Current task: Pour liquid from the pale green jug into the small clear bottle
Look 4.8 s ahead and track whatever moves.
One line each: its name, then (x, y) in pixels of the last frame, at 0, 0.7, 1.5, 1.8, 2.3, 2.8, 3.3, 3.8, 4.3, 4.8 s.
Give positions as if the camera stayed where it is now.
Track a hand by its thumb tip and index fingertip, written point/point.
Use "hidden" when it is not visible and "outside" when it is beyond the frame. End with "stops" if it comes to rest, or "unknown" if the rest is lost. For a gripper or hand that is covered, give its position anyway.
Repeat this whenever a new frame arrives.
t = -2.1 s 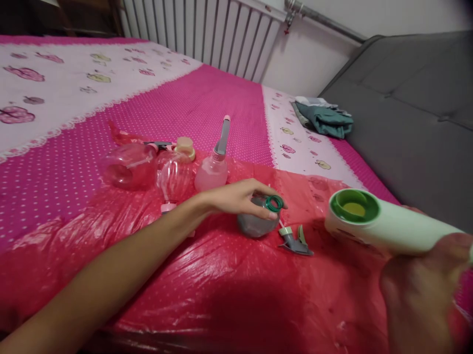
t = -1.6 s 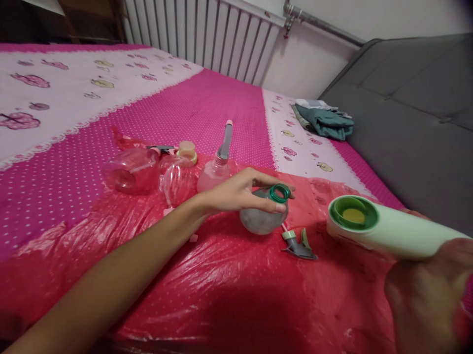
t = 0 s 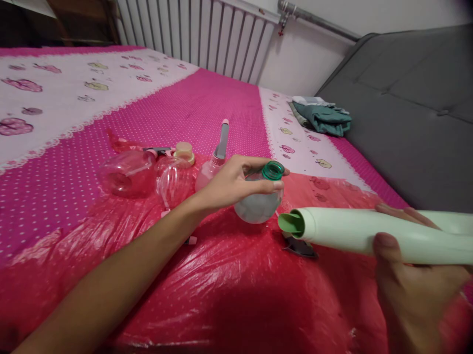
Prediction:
pale green jug: (395, 234) (383, 235) (396, 235) (399, 235) (399, 234) (399, 233) (408, 230) (412, 232) (404, 228) (403, 227)
small clear bottle with green neck: (259, 196) (260, 192) (260, 196) (261, 208) (257, 213) (256, 211) stops
left hand: (291, 188)/(293, 176) (291, 181)/(292, 169) (284, 200)/(287, 184) (282, 210)/(285, 200) (277, 218)/(278, 207) (273, 214)/(274, 191) (274, 212)/(266, 204) (264, 229)/(266, 201) (264, 227)/(268, 197) (262, 228)/(264, 202)
right hand: (376, 231)/(383, 213) (352, 228)/(362, 212) (384, 227)/(386, 213) (384, 225)/(382, 216) unknown

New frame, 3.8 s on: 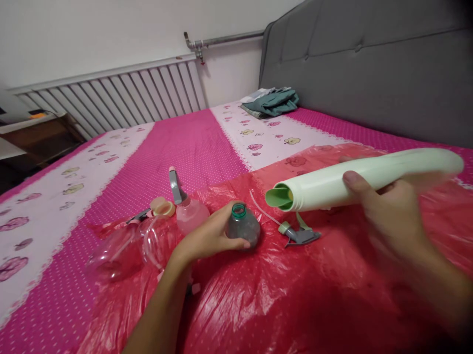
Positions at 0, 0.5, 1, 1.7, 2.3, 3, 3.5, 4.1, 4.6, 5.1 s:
pale green jug: (373, 178) (365, 178) (364, 178) (367, 178) (367, 178) (443, 106) (428, 129) (408, 160) (393, 160) (390, 157)
left hand: (253, 245)/(248, 215) (253, 243)/(247, 210) (252, 245)/(246, 217) (246, 245)/(246, 222) (246, 246)/(246, 223) (251, 246)/(245, 216) (252, 246)/(247, 214) (254, 246)/(252, 198) stops
right hand: (343, 175)/(342, 168) (339, 177)/(338, 174) (338, 177)/(336, 174) (343, 175)/(337, 170) (348, 173)/(340, 165) (426, 78)/(401, 81) unknown

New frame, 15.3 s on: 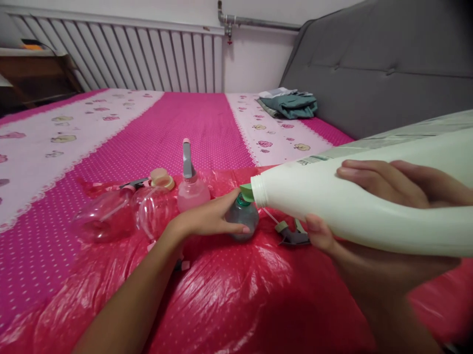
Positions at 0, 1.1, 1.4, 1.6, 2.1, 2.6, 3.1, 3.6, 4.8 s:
pale green jug: (399, 182) (438, 180) (430, 178) (431, 181) (403, 186) (410, 181) (409, 181) (414, 179) (429, 178)
right hand: (307, 210)/(341, 176) (323, 203)/(345, 174) (320, 203)/(343, 171) (324, 203)/(346, 172) (322, 210)/(343, 176) (320, 208)/(340, 177) (320, 209)/(339, 178) (318, 205)/(344, 174) (319, 204)/(345, 173)

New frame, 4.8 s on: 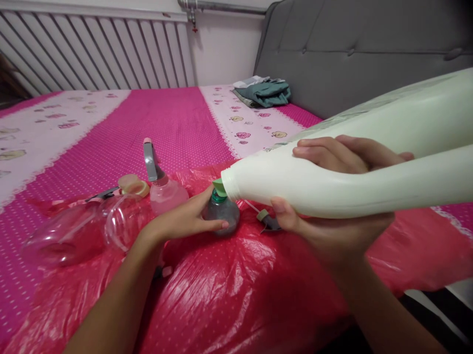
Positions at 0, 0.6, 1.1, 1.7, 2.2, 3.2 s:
pale green jug: (361, 155) (351, 157) (353, 156) (342, 158) stops

